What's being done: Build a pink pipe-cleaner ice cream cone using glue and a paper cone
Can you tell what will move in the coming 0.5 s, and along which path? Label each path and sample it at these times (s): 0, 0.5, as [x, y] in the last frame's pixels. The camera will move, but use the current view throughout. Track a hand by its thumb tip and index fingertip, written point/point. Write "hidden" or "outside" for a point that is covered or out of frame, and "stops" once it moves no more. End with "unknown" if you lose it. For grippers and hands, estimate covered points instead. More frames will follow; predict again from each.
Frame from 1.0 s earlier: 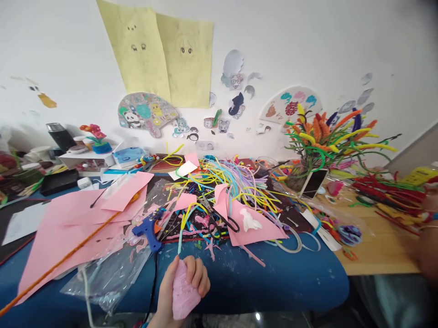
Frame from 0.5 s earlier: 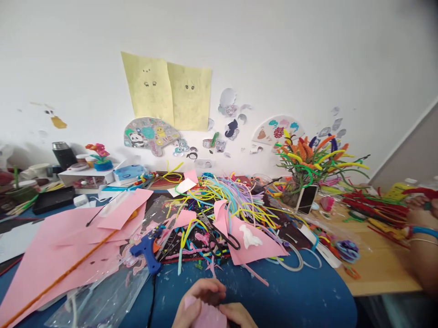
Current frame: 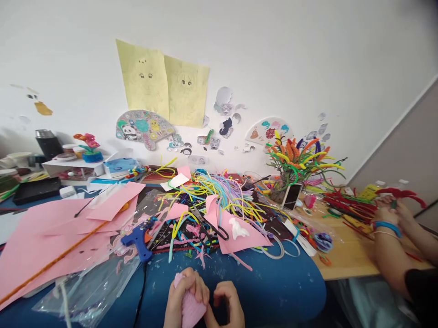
pink pipe-cleaner cone: [191, 305] [228, 299]
left hand: [197, 272]/[193, 293] [243, 300]/[237, 278]
right hand: [213, 296]/[213, 297] [243, 299]/[238, 294]

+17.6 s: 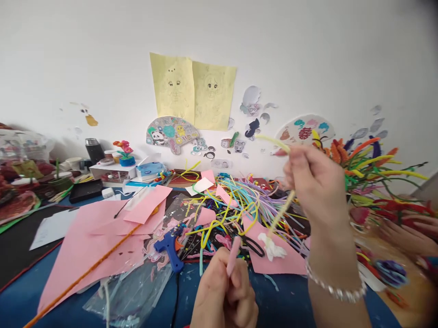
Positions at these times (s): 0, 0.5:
pale pink pipe cleaner: [233, 256] [249, 297]
left hand: [221, 263]/[240, 292] [248, 306]/[253, 324]

